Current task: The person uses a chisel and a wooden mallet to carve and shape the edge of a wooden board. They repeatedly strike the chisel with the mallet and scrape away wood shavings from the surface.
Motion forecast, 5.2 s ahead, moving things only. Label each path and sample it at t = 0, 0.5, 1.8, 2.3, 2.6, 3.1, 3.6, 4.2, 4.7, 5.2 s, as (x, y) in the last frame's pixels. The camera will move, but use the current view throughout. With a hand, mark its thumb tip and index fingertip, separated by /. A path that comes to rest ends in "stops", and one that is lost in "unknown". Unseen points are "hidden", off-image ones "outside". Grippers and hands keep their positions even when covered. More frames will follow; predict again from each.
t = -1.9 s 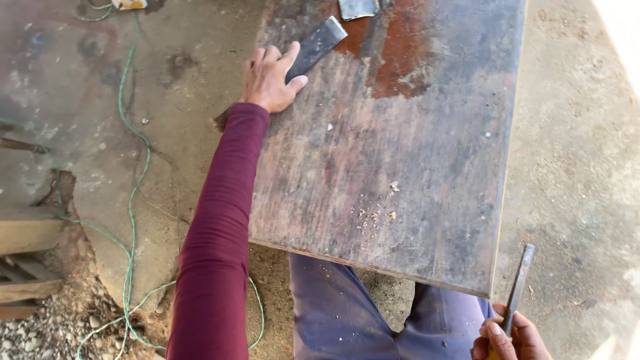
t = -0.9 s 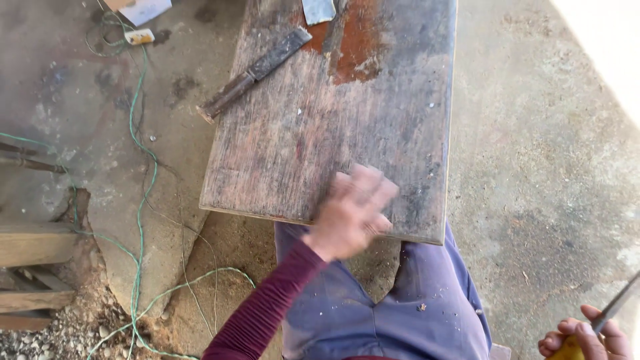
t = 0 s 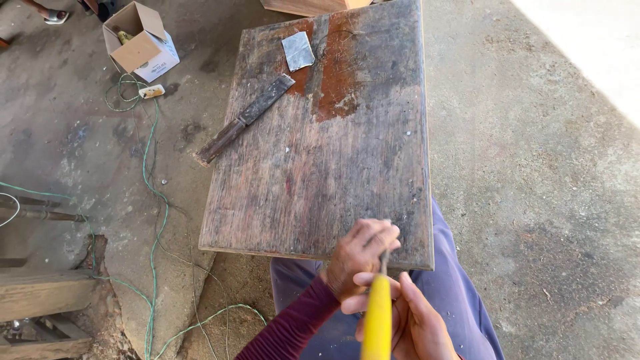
yellow-handled chisel: (379, 300) (343, 115) (385, 62) (400, 72) (404, 90) (407, 165) (400, 205) (382, 238) (378, 204) (386, 209)
left hand: (395, 246)/(394, 225) (377, 132)/(374, 127) (401, 108)/(399, 98) (400, 118)/(400, 110) (402, 135)/(401, 130) (395, 191)/(398, 182) (389, 231)/(392, 220) (381, 254)/(384, 239) (375, 213)/(378, 206) (377, 232)/(380, 224)
right hand: (404, 276)/(362, 277) (442, 268)/(433, 259) (378, 79)/(386, 45) (367, 77)/(389, 82) (367, 97)/(394, 105) (365, 175)/(395, 180) (354, 224)/(383, 227) (342, 256)/(370, 259) (341, 232)/(364, 224) (347, 228)/(371, 230)

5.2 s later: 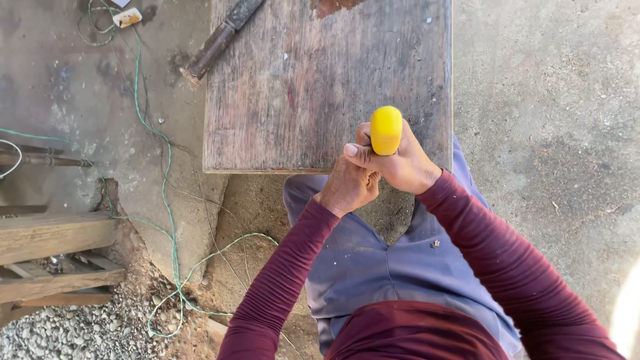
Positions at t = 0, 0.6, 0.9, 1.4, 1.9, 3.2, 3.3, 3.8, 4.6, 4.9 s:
yellow-handled chisel: (386, 134) (402, 149) (394, 98) (409, 127) (396, 106) (396, 72) (400, 70) (381, 70) (391, 107) (388, 55)
left hand: (377, 166)/(380, 156) (383, 173)/(389, 166) (388, 137)/(388, 134) (387, 153)/(392, 147) (381, 150)/(382, 145) (387, 118)/(386, 111) (385, 124)/(386, 116) (369, 115)/(368, 114) (376, 139)/(375, 137) (382, 98)/(379, 98)
right hand: (343, 152)/(370, 154) (353, 164)/(376, 168) (349, 119)/(379, 124) (356, 132)/(383, 142) (345, 126)/(375, 134) (349, 84)/(375, 101) (352, 83)/(377, 104) (331, 91)/(361, 101) (335, 125)/(366, 129) (338, 77)/(371, 84)

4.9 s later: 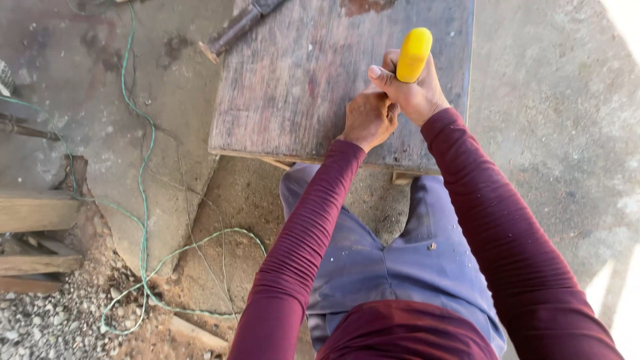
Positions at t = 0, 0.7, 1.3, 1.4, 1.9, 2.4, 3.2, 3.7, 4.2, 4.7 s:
yellow-handled chisel: (412, 60) (423, 95) (422, 96) (419, 127) (606, 223) outside (345, 102) (355, 96) (348, 199) (319, 267)
left hand: (396, 103)/(393, 102) (397, 129)/(393, 125) (393, 136)/(394, 133) (389, 158)/(387, 159) (286, 144)/(264, 119) (491, 271)/(503, 249) (355, 132)/(357, 111) (355, 137)/(353, 121) (353, 199)/(352, 192) (320, 193)/(322, 177)
right hand: (368, 72)/(397, 83) (372, 111)/(399, 116) (379, 95)/(397, 119) (375, 125)/(394, 144) (598, 202)/(579, 223) outside (322, 121)/(338, 122) (325, 117)/(345, 121) (320, 199)/(333, 194) (304, 318)/(287, 306)

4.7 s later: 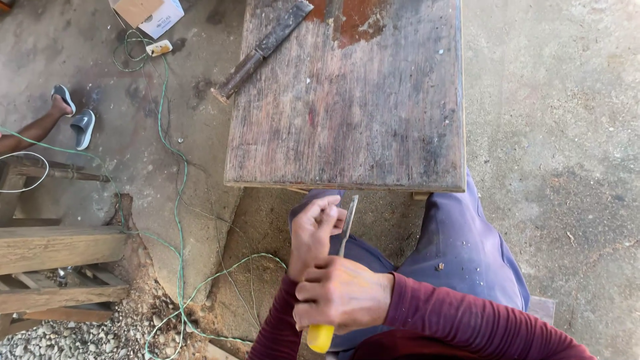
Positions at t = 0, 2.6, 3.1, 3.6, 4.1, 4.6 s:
yellow-handled chisel: (334, 280) (352, 153) (320, 190) (334, 103) (351, 112) (370, 142)
left hand: (336, 210)/(338, 196) (373, 169)/(373, 168) (364, 181)/(363, 180) (372, 115)/(370, 114) (371, 140)/(368, 120) (373, 175)/(376, 150)

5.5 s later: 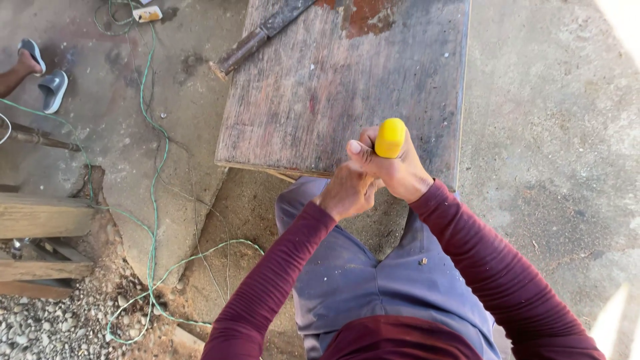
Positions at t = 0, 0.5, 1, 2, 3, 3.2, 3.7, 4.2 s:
yellow-handled chisel: (389, 141) (396, 90) (379, 142) (404, 139) (418, 110) (421, 154) (418, 86) (395, 187)
left hand: (376, 176)/(380, 164) (380, 131)/(378, 128) (368, 175)/(368, 173) (380, 155)/(383, 146) (388, 139)/(395, 129) (388, 162)/(394, 149) (390, 124)/(395, 118) (387, 180)/(386, 171)
right hand: (348, 147)/(372, 159) (353, 104)/(374, 114) (342, 141)/(362, 157) (360, 130)/(378, 145) (372, 103)/(393, 124) (370, 132)/(389, 152) (373, 88)/(394, 108) (354, 163)/(377, 171)

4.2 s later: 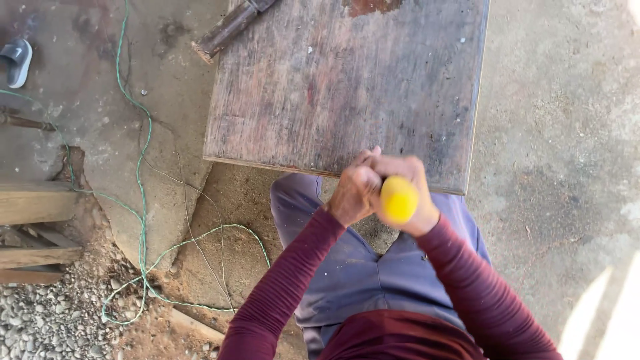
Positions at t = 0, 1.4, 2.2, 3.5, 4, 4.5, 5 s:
yellow-handled chisel: (398, 199) (380, 80) (356, 256) (369, 253) (372, 253) (375, 248) (377, 258)
left hand: (388, 187)/(386, 178) (365, 119)/(366, 116) (315, 230)/(327, 218) (360, 287)/(353, 260) (364, 288)/(357, 260) (369, 282)/(363, 255) (371, 290)/(364, 262)
right hand: (356, 177)/(380, 185) (341, 84)/(364, 102) (352, 270)/(350, 251) (370, 269)/(369, 251) (371, 272)/(372, 254) (375, 266)/(377, 248) (378, 273)/(379, 256)

